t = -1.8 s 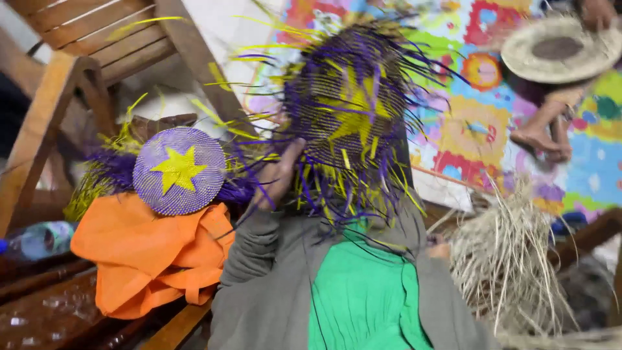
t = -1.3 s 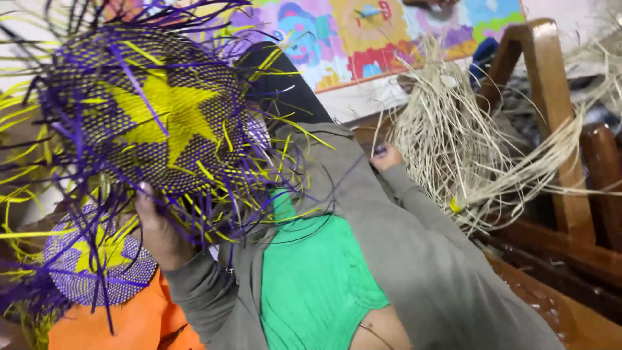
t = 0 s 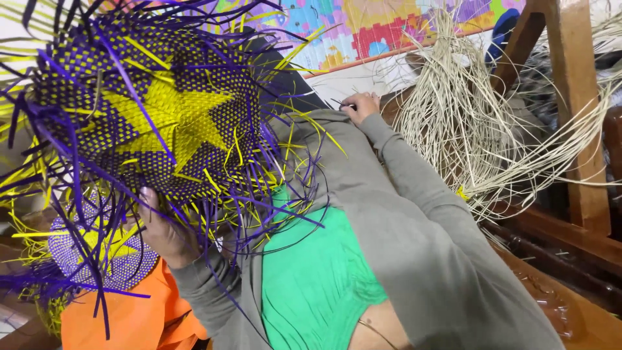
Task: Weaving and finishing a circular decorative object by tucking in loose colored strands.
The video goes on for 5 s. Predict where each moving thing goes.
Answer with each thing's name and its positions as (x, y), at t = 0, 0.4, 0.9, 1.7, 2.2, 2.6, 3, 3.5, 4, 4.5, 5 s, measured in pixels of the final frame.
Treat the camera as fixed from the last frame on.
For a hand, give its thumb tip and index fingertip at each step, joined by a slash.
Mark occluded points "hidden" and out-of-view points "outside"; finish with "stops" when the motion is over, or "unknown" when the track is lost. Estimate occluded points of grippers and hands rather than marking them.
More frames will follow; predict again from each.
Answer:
large purple and yellow woven star piece with loose strands: (155, 117) (162, 118) (180, 114) (166, 127) (166, 127) (171, 130) (172, 136) (179, 133) (189, 134) (186, 147) (176, 145)
small thin weaving pick: (344, 104) (388, 53) (294, 121) (150, 174) (138, 185) (145, 185) (144, 188) (178, 171) (182, 158) (169, 166) hidden
left hand: (158, 196)/(153, 189) (147, 201)/(149, 186) (149, 203)/(159, 193) (175, 195)/(168, 176) (161, 188)/(156, 172) (162, 191)/(158, 174) (163, 185)/(148, 170) (166, 190)/(159, 176) (169, 191)/(166, 179) (161, 203)/(172, 194) (182, 211)/(151, 198)
right hand: (342, 110)/(344, 105) (443, 8)/(437, 1) (335, 119)/(310, 111) (166, 174)/(159, 179) (157, 185)/(151, 186) (159, 185)/(160, 182) (159, 187)/(154, 186) (191, 164)/(182, 168) (200, 147)/(189, 155) (184, 166)/(179, 166) (207, 186)/(171, 156)

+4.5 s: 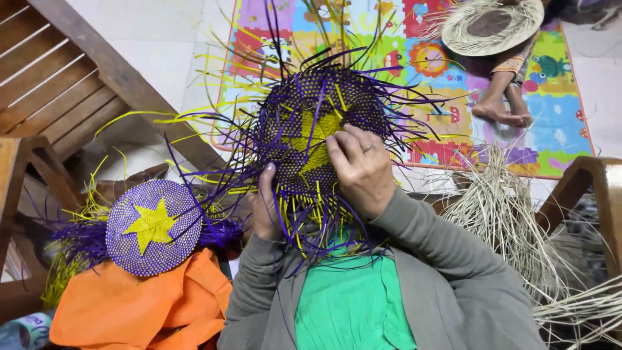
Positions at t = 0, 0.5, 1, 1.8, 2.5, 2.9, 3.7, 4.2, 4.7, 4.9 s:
large purple and yellow woven star piece with loose strands: (319, 136) (308, 134) (308, 139) (300, 134) (294, 139) (293, 141) (300, 139) (285, 138) (299, 127) (310, 120)
small thin weaving pick: (319, 140) hidden hidden hidden hidden hidden hidden (469, 174) (440, 176) (426, 176)
left hand: (270, 173)/(273, 173) (276, 188)/(262, 168) (286, 194)/(262, 172) (260, 187)/(246, 173) (244, 180)/(254, 170) (245, 180)/(255, 171) (267, 183)/(274, 158) (264, 190)/(261, 167) (254, 194)/(254, 169) (267, 174)/(263, 160)
right hand: (328, 144)/(326, 142) (318, 170)/(322, 134) (320, 178)/(324, 137) (316, 177)/(320, 136) (310, 177)/(315, 136) (312, 175)/(318, 134) (395, 165)/(395, 159) (466, 186)/(468, 182) (412, 228)/(413, 228) (420, 225)/(422, 224)

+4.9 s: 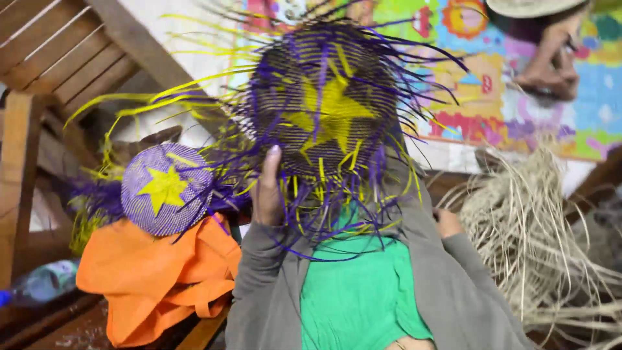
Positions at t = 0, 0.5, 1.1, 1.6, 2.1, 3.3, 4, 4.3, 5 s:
large purple and yellow woven star piece with loose strands: (326, 105) (319, 121) (342, 111) (325, 131) (333, 118) (337, 117) (340, 119) (343, 119) (343, 106)
small thin weaving pick: (449, 169) (406, 169) (404, 174) (401, 180) hidden (403, 165) (397, 166) (402, 164) (420, 164)
left hand: (279, 160)/(275, 145) (285, 157)/(285, 155) (294, 169)/(295, 154) (277, 178)/(278, 156) (290, 176)/(288, 159) (304, 175)/(301, 164) (307, 176)/(304, 165) (296, 177)/(297, 158) (248, 148)/(267, 128)
right hand: (438, 218)/(440, 217) (417, 165)/(403, 153) (372, 174)/(380, 141) (369, 179)/(370, 147) (368, 174)/(372, 149) (364, 166)/(373, 153) (358, 172)/(366, 157) (362, 171)/(370, 156) (381, 164)/(394, 142)

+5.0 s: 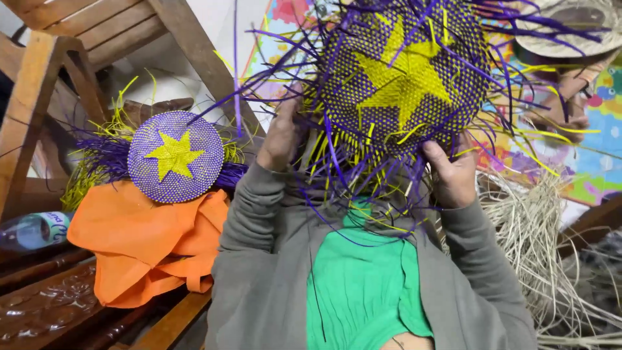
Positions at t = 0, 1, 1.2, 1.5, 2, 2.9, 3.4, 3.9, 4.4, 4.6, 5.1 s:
large purple and yellow woven star piece with loose strands: (403, 76) (397, 93) (393, 95) (385, 103) (380, 107) (426, 100) outside (499, 109) (370, 105) (366, 106) (378, 97)
left hand: (294, 98)/(316, 83) (310, 130)/(306, 111) (302, 139)/(304, 118) (294, 158)/(300, 141) (284, 160)/(290, 149) (255, 133)/(266, 120) (260, 135)/(267, 117) (290, 174)/(301, 154) (305, 140)/(305, 121) (310, 132)/(307, 113) (316, 123)/(316, 110)
right hand: (424, 144)/(442, 125) (477, 155)/(435, 136) (441, 159)/(433, 143) (426, 154)/(435, 134) (418, 151)/(424, 135) (490, 116)/(490, 104) outside (500, 44)/(492, 44) (357, 45)/(336, 29) (353, 40)/(329, 25) (345, 118)/(332, 111)

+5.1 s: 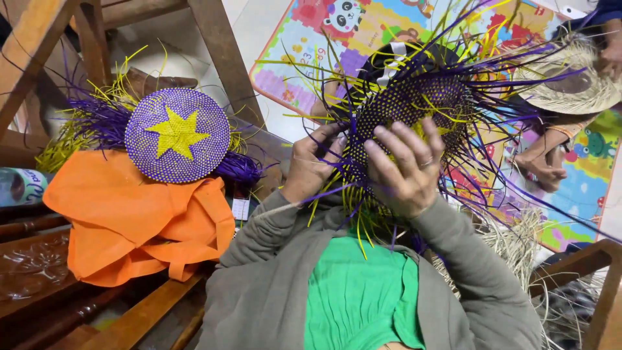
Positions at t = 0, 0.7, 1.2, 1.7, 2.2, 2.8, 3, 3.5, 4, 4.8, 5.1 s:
left hand: (344, 142)/(346, 130) (339, 154)/(341, 144) (338, 155)/(340, 144) (337, 156)/(338, 145) (336, 156)/(337, 145) (329, 152)/(332, 145) (330, 150)/(330, 141) (336, 142)/(326, 142) (337, 139)/(333, 139) (340, 146)/(340, 141) (342, 144)/(345, 141)
right hand: (378, 145)/(369, 137) (369, 174)/(366, 156) (369, 174)/(365, 158) (369, 173)/(363, 160) (369, 173)/(362, 159) (368, 173)/(362, 160) (368, 172)/(362, 158) (364, 170)/(363, 154) stops

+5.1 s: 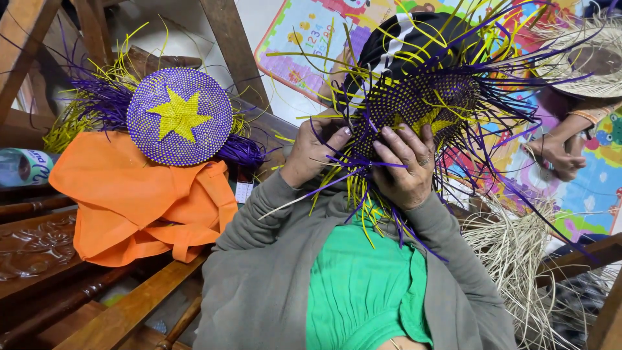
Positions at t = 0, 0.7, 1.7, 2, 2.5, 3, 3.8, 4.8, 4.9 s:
large purple and yellow woven star piece with loose strands: (416, 124) (418, 124) (401, 134) (402, 138) (399, 138) (403, 135) (408, 138) (402, 141) (403, 141)
small thin weaving pick: hidden hidden hidden outside outside hidden hidden (406, 139) (401, 145)
left hand: (348, 133)/(351, 130) (350, 136)/(349, 134) (329, 137)/(328, 132) (328, 138)/(331, 129) (329, 137)/(330, 128) (330, 132)/(327, 134) (339, 141)/(337, 135) stops
right hand: (371, 162)/(373, 142) (379, 160)/(393, 138) outside/(517, 332) outside outside/(531, 335) (451, 145)/(454, 125) (414, 142)/(417, 112) (401, 140)/(401, 100) (401, 143)/(400, 104)

